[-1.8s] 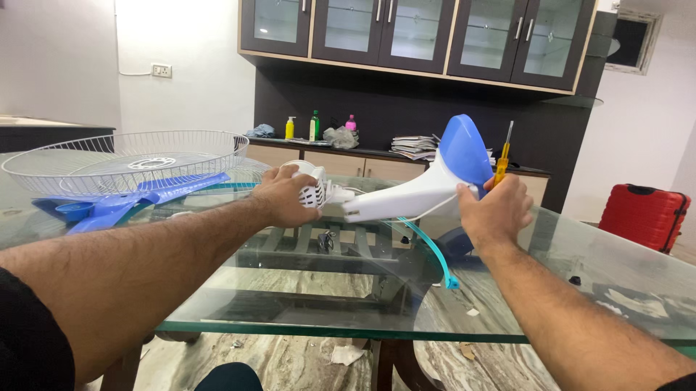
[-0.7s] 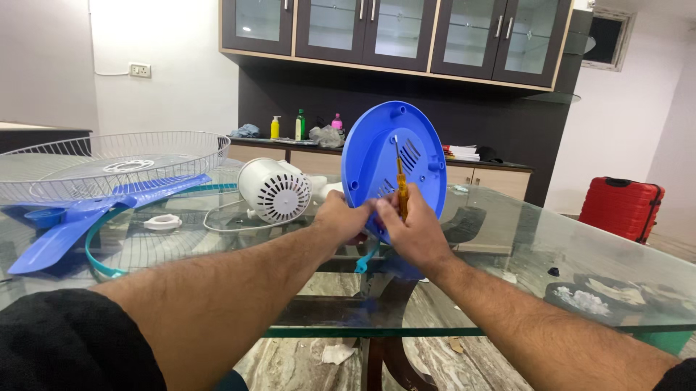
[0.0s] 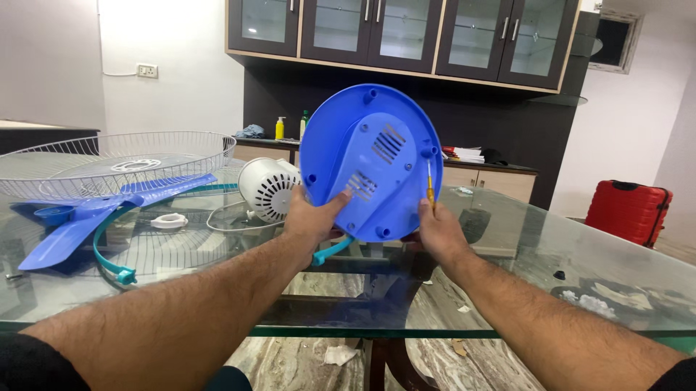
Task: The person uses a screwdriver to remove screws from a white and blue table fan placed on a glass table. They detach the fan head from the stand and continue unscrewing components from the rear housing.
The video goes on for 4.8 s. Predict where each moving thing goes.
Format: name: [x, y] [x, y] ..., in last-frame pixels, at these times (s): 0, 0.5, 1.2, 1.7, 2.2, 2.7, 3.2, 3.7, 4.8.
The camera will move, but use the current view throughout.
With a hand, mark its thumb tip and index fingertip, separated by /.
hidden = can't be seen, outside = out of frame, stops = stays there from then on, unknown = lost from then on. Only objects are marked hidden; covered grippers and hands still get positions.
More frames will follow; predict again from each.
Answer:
left hand: [345, 198]/[321, 191] [348, 207]/[333, 201] stops
right hand: [425, 199]/[413, 212] [436, 192]/[438, 208] [462, 189]/[452, 191] [449, 189]/[456, 185] [455, 188]/[452, 194] [445, 193]/[444, 192] [448, 189]/[451, 191] [445, 193]/[441, 201] [443, 195]/[440, 209]

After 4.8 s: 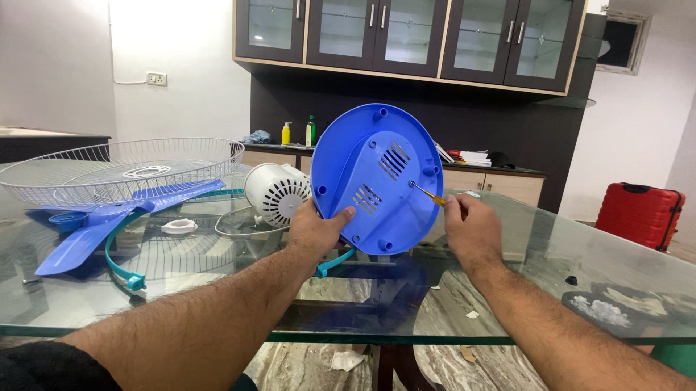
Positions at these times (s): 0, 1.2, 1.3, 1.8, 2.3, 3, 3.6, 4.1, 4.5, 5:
yellow-handled screwdriver: [439, 201] [434, 185] [434, 184] [435, 184] [438, 187] [432, 187] [442, 189] [439, 187] [430, 184] [430, 185]
right hand: [450, 200]/[446, 213] [433, 185]/[449, 197] [432, 187]/[450, 197] [433, 190]/[447, 185] [433, 180]/[435, 206] [425, 189]/[448, 208] [434, 180]/[437, 207] [434, 180]/[432, 205] [423, 188]/[445, 195] [422, 187]/[442, 194]

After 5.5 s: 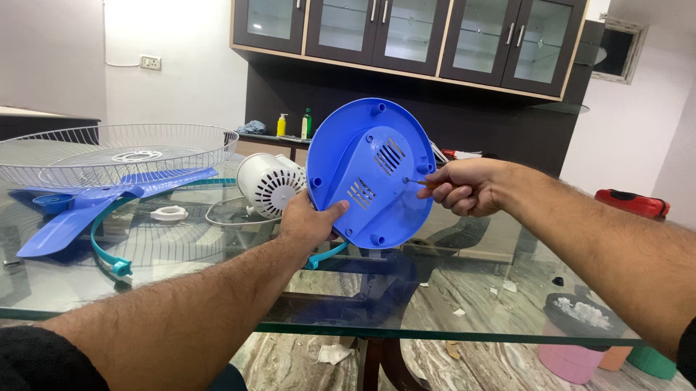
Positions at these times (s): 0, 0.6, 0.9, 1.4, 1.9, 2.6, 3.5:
right hand: [431, 177]/[423, 195] [423, 188]/[433, 187] [418, 183]/[430, 199] [427, 179]/[420, 196] [419, 187]/[429, 188] [427, 181]/[422, 193] [413, 189]/[437, 195]

